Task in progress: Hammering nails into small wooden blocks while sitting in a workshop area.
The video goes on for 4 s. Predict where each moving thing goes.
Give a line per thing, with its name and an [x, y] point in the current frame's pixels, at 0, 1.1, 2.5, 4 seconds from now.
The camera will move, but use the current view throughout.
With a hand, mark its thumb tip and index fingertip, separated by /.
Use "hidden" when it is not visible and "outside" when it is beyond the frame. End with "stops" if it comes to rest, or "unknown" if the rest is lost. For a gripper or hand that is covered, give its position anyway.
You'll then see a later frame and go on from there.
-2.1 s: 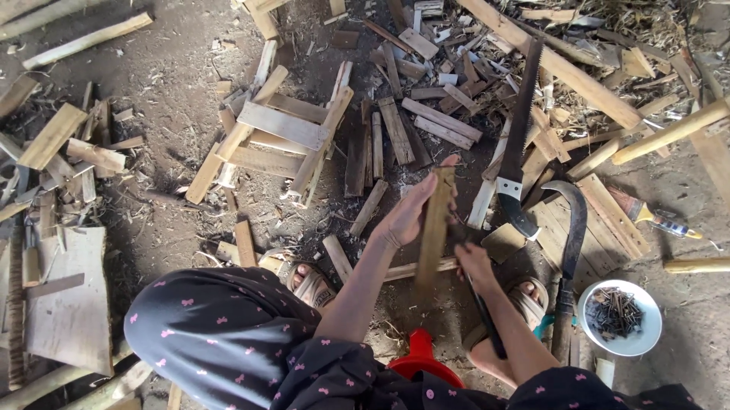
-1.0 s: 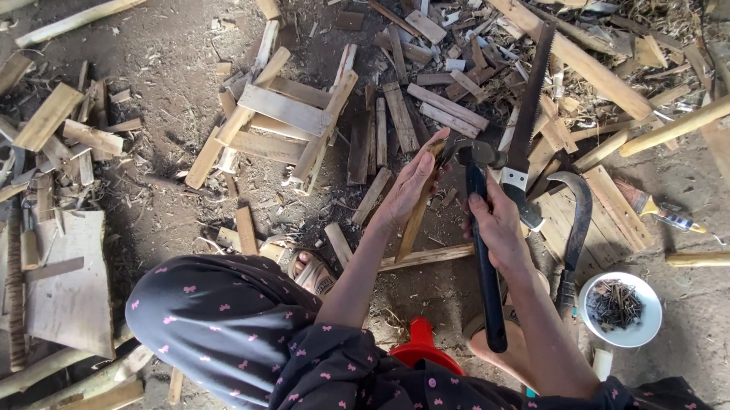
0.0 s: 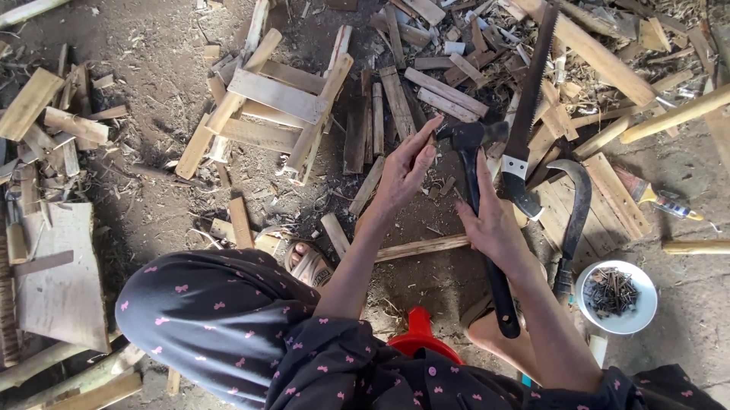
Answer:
flat brown wooden slat: hidden [432, 226] [449, 194] [371, 205]
black claw hammer: [485, 225] [471, 266] [472, 265] [468, 251]
left hand: [430, 147]/[435, 120] [445, 149]/[470, 160] [461, 216]/[454, 190] [402, 224]/[403, 222]
right hand: [463, 208]/[480, 156] [465, 213]/[471, 205] [465, 181]/[466, 173] [438, 240]/[444, 243]

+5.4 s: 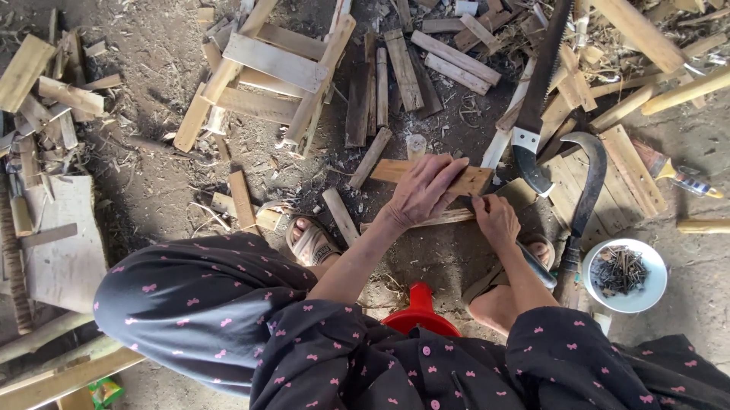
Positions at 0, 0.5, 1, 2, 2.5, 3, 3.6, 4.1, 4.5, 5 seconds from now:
flat brown wooden slat: [433, 175] [465, 160] [420, 159] [423, 158] [425, 152] [428, 152] [427, 153] [436, 161] [461, 184] [477, 204]
black claw hammer: [516, 244] [506, 235] [519, 186] [487, 195] [488, 195] [492, 189] [499, 168] [502, 176] hidden hidden
left hand: [459, 191]/[468, 160] [485, 183]/[466, 157] [447, 164]/[425, 148] [423, 161]/[422, 147] [420, 159]/[424, 143] [429, 156]/[428, 139] [424, 158]/[425, 138] [432, 148]/[431, 135] [463, 148]/[463, 121] [494, 163]/[504, 143]
right hand: [476, 197]/[482, 200] [464, 206]/[474, 199] [497, 156]/[500, 155] [454, 168]/[461, 155] [458, 166]/[472, 154] [463, 163]/[472, 152] [486, 146]/[486, 143] [491, 152]/[487, 161] [471, 206]/[479, 204] [478, 222]/[482, 221]

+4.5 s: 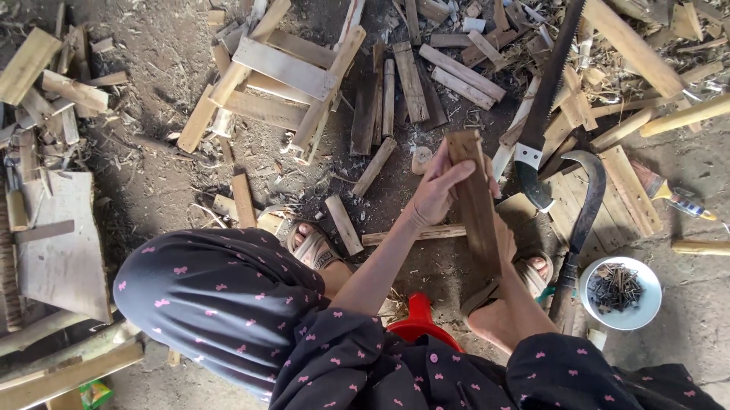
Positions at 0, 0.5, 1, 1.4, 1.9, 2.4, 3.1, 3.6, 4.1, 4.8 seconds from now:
flat brown wooden slat: [474, 203] [491, 224] [481, 202] [438, 192] [433, 206] [430, 216] [436, 247] [435, 251] [443, 245] [461, 243]
black claw hammer: hidden hidden hidden [509, 223] [626, 146] [595, 138] [561, 121] [593, 136] [562, 202] [516, 200]
left hand: [478, 168]/[479, 142] [509, 185]/[519, 165] [490, 168]/[508, 134] [444, 131]/[473, 109] [464, 139]/[460, 132] [483, 143]/[507, 170] [497, 160]/[498, 222] [501, 191]/[510, 213] [501, 186]/[515, 195] [507, 181]/[497, 167]
right hand: [475, 221]/[483, 219] [481, 236]/[485, 236] [461, 236]/[461, 227] [515, 173]/[499, 158] [586, 144]/[570, 154] [555, 148]/[556, 162] [527, 132]/[538, 143] [585, 119]/[579, 143] [562, 184]/[530, 191] [498, 204]/[505, 209]

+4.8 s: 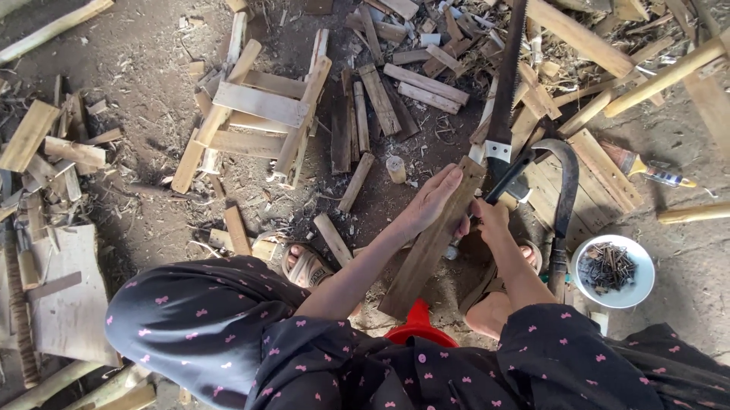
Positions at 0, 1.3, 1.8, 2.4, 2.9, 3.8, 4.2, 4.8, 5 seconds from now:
flat brown wooden slat: [432, 237] [400, 246] [409, 179] [373, 141] [357, 163] [372, 202] [362, 210] stops
black claw hammer: [496, 194] [475, 198] [475, 198] [475, 198] [475, 198] [479, 192] [515, 231] [449, 218] [454, 217]
left hand: [460, 172]/[457, 162] [441, 176]/[461, 178] [432, 164]/[454, 163] [388, 137]/[381, 121] [374, 164]/[372, 173] [337, 181]/[340, 190] [345, 198]/[331, 202] stops
right hand: [478, 199]/[487, 203] [448, 173]/[449, 174] [475, 145]/[478, 148] [441, 153]/[443, 159] [413, 149]/[413, 149] [471, 228]/[463, 216] [492, 247]/[483, 229] [434, 230]/[438, 219] [436, 229]/[440, 215]

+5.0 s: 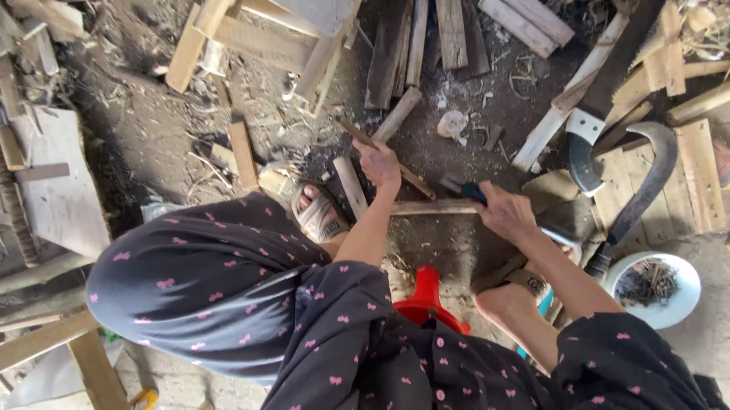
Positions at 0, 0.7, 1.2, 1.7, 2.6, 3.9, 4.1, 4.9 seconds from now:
flat brown wooden slat: [390, 161] [388, 160] [406, 151] [390, 154] [361, 144] [417, 165] [410, 164] [403, 147]
black claw hammer: [509, 214] [513, 220] [532, 226] [522, 219] [604, 205] [644, 270] [561, 288] [605, 245]
left hand: [372, 142]/[353, 141] [376, 138]/[356, 141] [384, 127]/[382, 125] [387, 139]/[372, 133] [315, 108]/[336, 115] [381, 127]/[407, 141] [377, 126]/[402, 144] [395, 75]/[406, 106]
right hand: [474, 207]/[483, 191] [478, 206]/[491, 198] [497, 195]/[510, 178] [496, 218]/[515, 201] [575, 143]/[577, 169] [561, 154]/[559, 193] [489, 185]/[498, 210] [532, 171]/[548, 203]

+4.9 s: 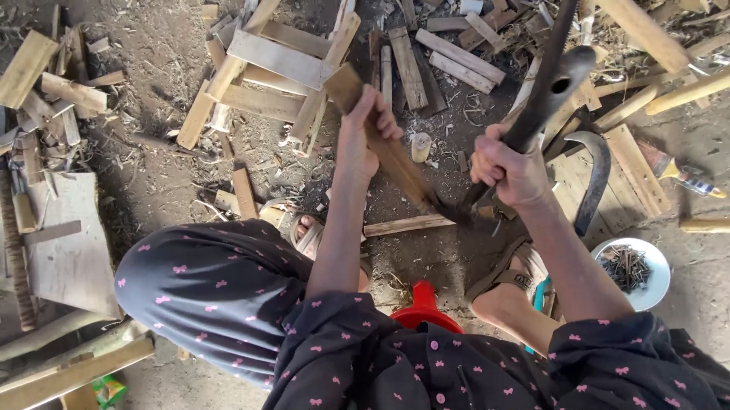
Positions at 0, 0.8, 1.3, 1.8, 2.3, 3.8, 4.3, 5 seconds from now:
flat brown wooden slat: [382, 139] [389, 157] [371, 161] [371, 134] [395, 133] [373, 168] [393, 185] [394, 183]
black claw hammer: [516, 141] [471, 187] [528, 169] [536, 143] [513, 158] [448, 240] [467, 232] [467, 232]
white bowl of nails: [630, 273] [630, 273] [630, 273] [630, 273] [630, 273] [630, 273] [630, 273] [686, 244]
left hand: [369, 85]/[381, 108] [390, 107]/[391, 123] [333, 124]/[341, 131] [341, 95]/[352, 112] [386, 99]/[395, 114] [323, 155]/[339, 159] [364, 183]/[355, 192] [350, 164]/[320, 160]
right hand: [479, 142]/[498, 166] [429, 200]/[449, 215] [487, 165]/[499, 190] [497, 142]/[512, 168] [477, 147]/[487, 177] [461, 239]/[453, 218] [698, 228]/[704, 242] [703, 270]/[696, 268]

